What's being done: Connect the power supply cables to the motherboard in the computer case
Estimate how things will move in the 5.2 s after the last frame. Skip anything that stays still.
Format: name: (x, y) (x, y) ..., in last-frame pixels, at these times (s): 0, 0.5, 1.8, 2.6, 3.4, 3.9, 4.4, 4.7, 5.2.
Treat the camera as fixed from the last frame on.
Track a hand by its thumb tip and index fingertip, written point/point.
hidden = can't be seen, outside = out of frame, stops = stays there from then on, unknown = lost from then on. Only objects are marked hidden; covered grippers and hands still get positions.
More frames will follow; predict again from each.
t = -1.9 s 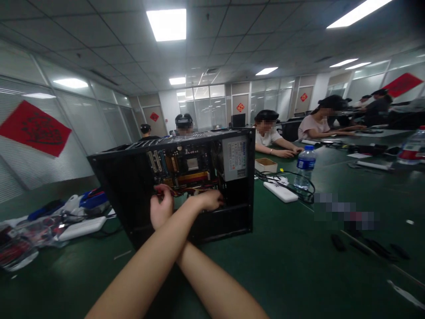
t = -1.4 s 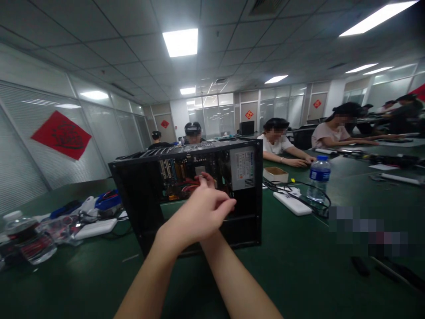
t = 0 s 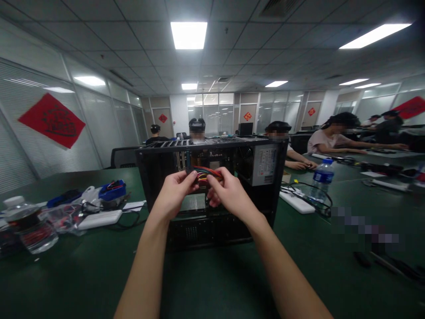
multicolored power cable bundle with black connector: (205, 174) (220, 191) (220, 175) (218, 182) (215, 197) stops
left hand: (203, 174)/(203, 176) (217, 192)/(215, 183) (214, 178)/(206, 161) (214, 180)/(219, 177) (211, 194)/(210, 197) (211, 193)/(208, 196) (211, 193)/(208, 195) (212, 193)/(208, 196) (212, 196)/(212, 200)
right hand: (206, 177)/(209, 178) (214, 181)/(213, 182) (218, 171)/(221, 161) (219, 172)/(222, 165) (217, 190)/(220, 185) (217, 189)/(220, 185) (216, 190)/(219, 186) (216, 190)/(217, 189) (219, 191)/(218, 193)

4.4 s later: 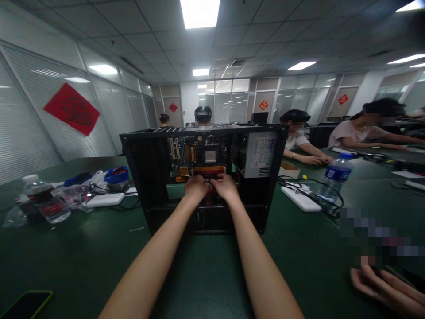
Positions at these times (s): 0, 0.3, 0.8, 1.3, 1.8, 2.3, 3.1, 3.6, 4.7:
left hand: (205, 182)/(203, 184) (207, 182)/(204, 186) (207, 186)/(207, 190) (208, 185)/(207, 189) (206, 181)/(204, 185) (205, 181)/(204, 184) (206, 182)/(204, 184) (206, 180)/(204, 183) (197, 210)/(187, 208)
right hand: (211, 180)/(215, 176) (212, 180)/(213, 179) (214, 181)/(212, 183) (216, 184)/(213, 186) (212, 179)/(211, 182) (209, 177)/(209, 180) (219, 186)/(217, 186) (218, 184)/(217, 185) (204, 212)/(220, 210)

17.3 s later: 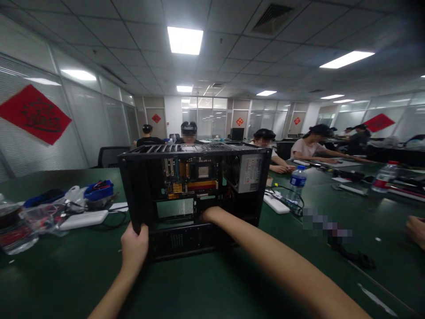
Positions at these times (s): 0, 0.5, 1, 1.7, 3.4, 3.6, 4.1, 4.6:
multicolored power cable bundle with black connector: (224, 202) hidden hidden (240, 172) (223, 202) (226, 203) (219, 198) (212, 176)
left hand: (145, 225)/(144, 229) (146, 224)/(144, 226) (146, 223)/(145, 225) (174, 225)/(179, 213) (227, 202)/(228, 203) (234, 211)/(235, 210) (215, 192)/(215, 193) (209, 184)/(209, 179)

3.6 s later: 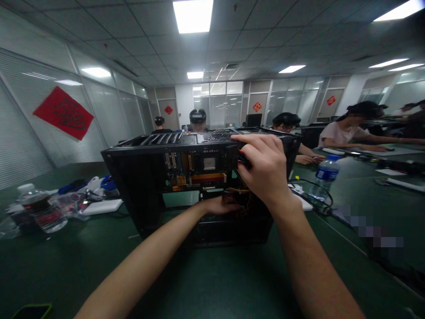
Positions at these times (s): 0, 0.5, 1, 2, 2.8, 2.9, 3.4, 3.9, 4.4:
multicolored power cable bundle with black connector: (234, 198) (225, 192) (213, 170) (213, 184) (223, 181) (226, 180) (238, 189) (205, 197) (209, 203)
left hand: (241, 207)/(243, 206) (221, 186)/(221, 187) (208, 180)/(210, 173) (207, 175)/(208, 182) (215, 182)/(221, 195) (217, 184)/(228, 192) (225, 198)/(234, 175) (198, 188)/(201, 193) (203, 195)/(202, 199)
right hand: (239, 159)/(233, 158) (236, 159)/(232, 160) (200, 173)/(208, 177) (217, 164)/(226, 183) (231, 181)/(223, 190) (234, 185)/(224, 191) (243, 198)/(224, 193) (205, 182)/(209, 190) (210, 193)/(215, 204)

